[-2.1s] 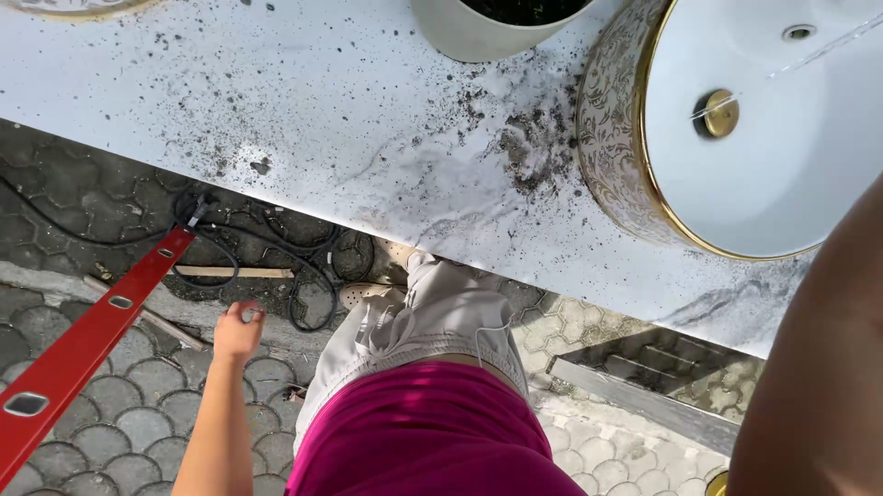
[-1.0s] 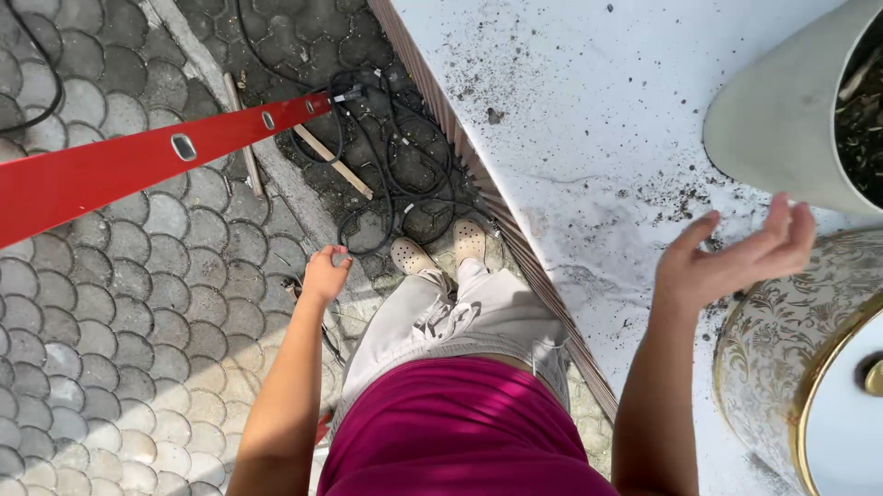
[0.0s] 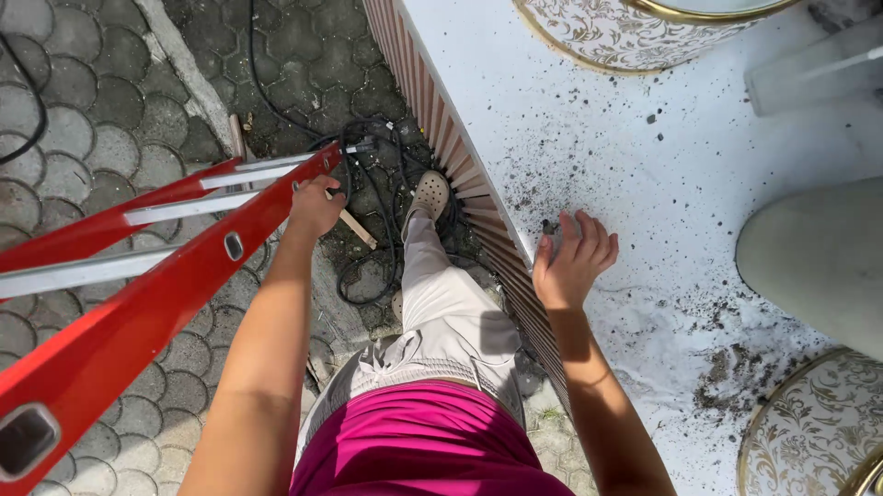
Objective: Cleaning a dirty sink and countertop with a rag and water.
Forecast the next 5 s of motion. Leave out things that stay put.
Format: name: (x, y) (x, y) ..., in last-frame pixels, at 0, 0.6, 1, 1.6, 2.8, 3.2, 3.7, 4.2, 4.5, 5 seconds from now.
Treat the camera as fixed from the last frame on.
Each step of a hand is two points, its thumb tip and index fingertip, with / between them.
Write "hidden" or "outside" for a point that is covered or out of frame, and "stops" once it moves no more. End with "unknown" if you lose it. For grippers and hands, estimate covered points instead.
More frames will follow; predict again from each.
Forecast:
left hand: (340, 194)/(333, 182) (257, 98)/(256, 98) outside outside outside outside outside outside outside outside
right hand: (547, 236)/(565, 216) (560, 201)/(580, 177) (532, 54)/(530, 35) outside outside outside outside outside outside outside

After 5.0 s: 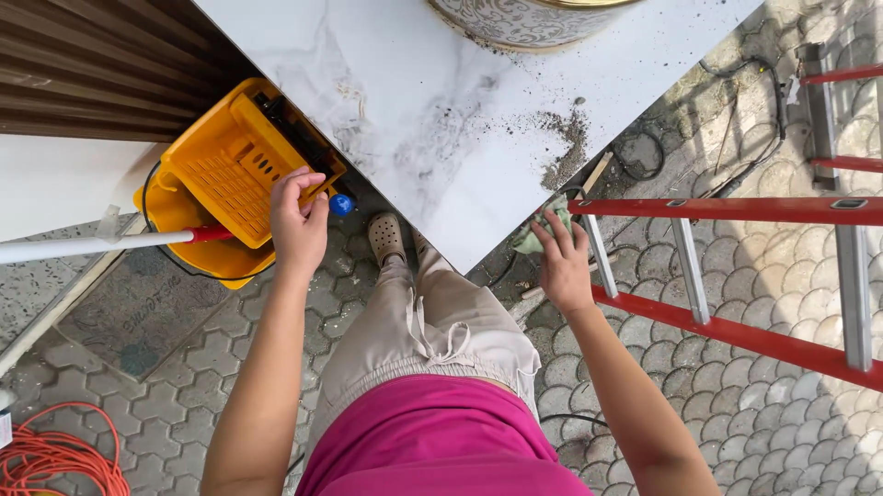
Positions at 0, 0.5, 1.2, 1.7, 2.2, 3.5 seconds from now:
green rag: (544, 229) outside (573, 81) (528, 101) (601, 135) (228, 9)
left hand: (322, 195)/(320, 181) (274, 223)/(265, 211) (333, 146)/(332, 130) (340, 182)/(340, 169) (332, 200)/(331, 186) (245, 303)/(235, 290)
right hand: (543, 254)/(533, 223) (326, 37)/outside (554, 106)/(555, 89) (517, 102)/(515, 92) (591, 148)/(592, 126) (244, 74)/(213, 36)

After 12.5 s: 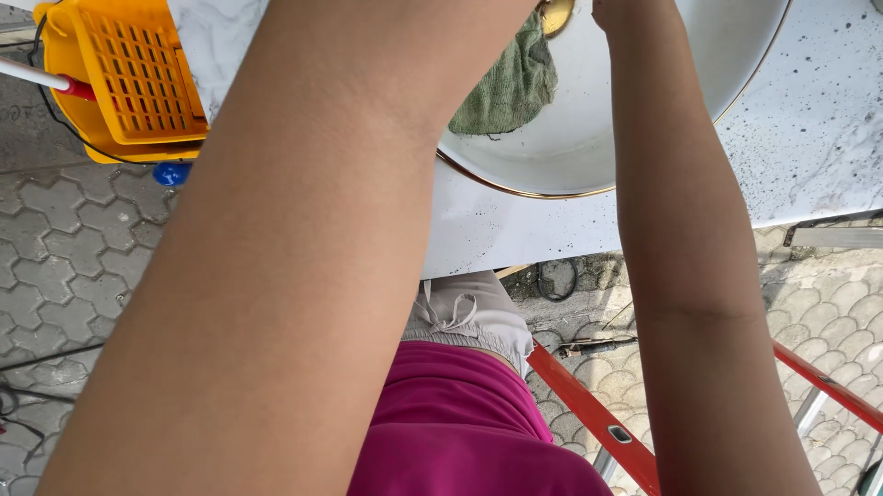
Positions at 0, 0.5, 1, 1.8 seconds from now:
green rag: hidden (497, 81) (536, 44) (561, 59)

